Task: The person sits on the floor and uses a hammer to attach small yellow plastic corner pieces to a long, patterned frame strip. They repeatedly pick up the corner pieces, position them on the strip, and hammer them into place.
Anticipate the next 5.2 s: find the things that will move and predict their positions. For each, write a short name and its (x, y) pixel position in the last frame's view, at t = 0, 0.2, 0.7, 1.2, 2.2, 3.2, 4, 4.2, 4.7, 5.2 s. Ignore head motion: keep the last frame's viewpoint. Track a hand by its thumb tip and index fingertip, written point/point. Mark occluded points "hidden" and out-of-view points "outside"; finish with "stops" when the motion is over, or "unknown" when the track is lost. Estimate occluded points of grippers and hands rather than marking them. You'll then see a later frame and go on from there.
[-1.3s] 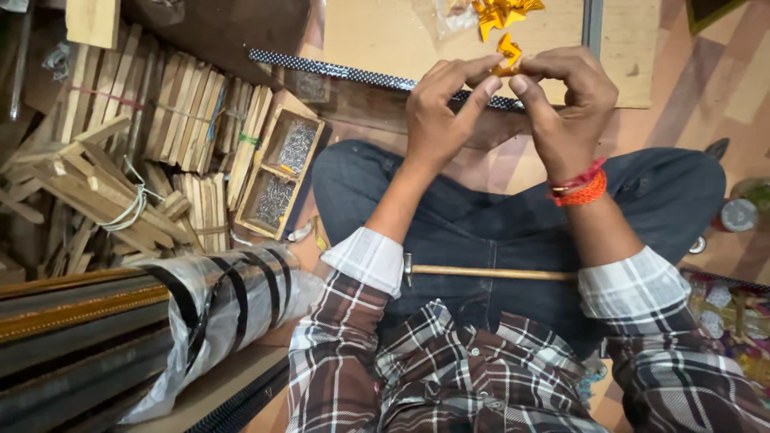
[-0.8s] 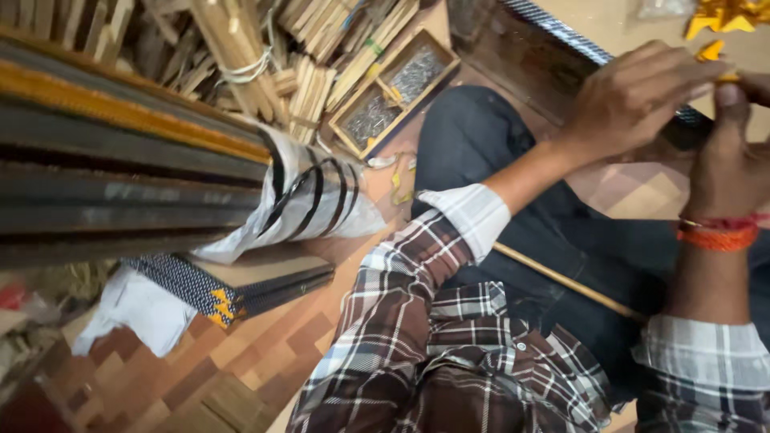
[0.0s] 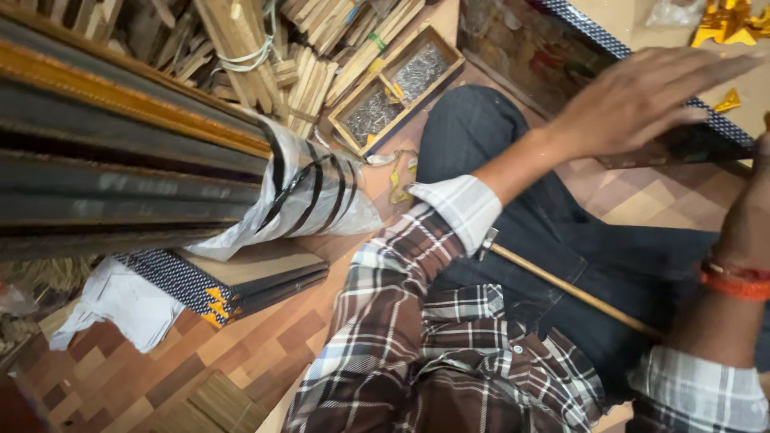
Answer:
picture frame with black-and-white dotted edge: (584, 78) (631, 82) (630, 87) (609, 91) (615, 56) (621, 65) (658, 64) (658, 66) (656, 64) (616, 68)
small hammer with wooden handle: (563, 285) (563, 285) (563, 285) (563, 285) (563, 285) (563, 285) (555, 303) (700, 288) (661, 240) outside
wooden box of nails: (395, 90) (395, 90) (390, 98) (404, 126) (380, 172) (400, 166) stops
yellow plastic corner piece: (733, 128) (734, 137) (743, 137) (752, 135) (740, 140) (731, 142) (749, 152) (746, 151) (743, 149) (730, 147)
left hand: (697, 115)/(735, 66) (641, 106)/(673, 64) (422, 111)/(414, 104) (429, 110)/(427, 110) (393, 136)/(394, 114) (587, 118)/(610, 109) (726, 155)/(743, 144) (732, 151)/(740, 140) (730, 145)/(733, 136) (719, 144)/(726, 129)
right hand: (756, 137)/(740, 118) (742, 149)/(754, 146) (750, 156)/(759, 147) (753, 145)/(742, 131) (743, 153)/(761, 143) (740, 161)/(749, 154) (595, 348)/(593, 305) (681, 340)/(710, 312) (634, 299)/(656, 269) (759, 321)/outside

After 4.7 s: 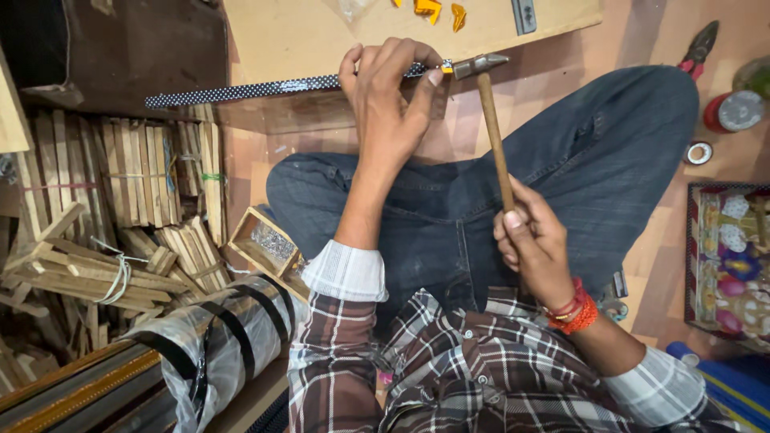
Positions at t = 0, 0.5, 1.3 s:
small hammer with wooden handle: (497, 150) (536, 109) (512, 112)
left hand: (436, 73)/(431, 67) (439, 71)/(431, 59) (437, 74)/(408, 29)
right hand: (511, 215)/(511, 176) (577, 175)/(564, 140) (579, 179)/(565, 140)

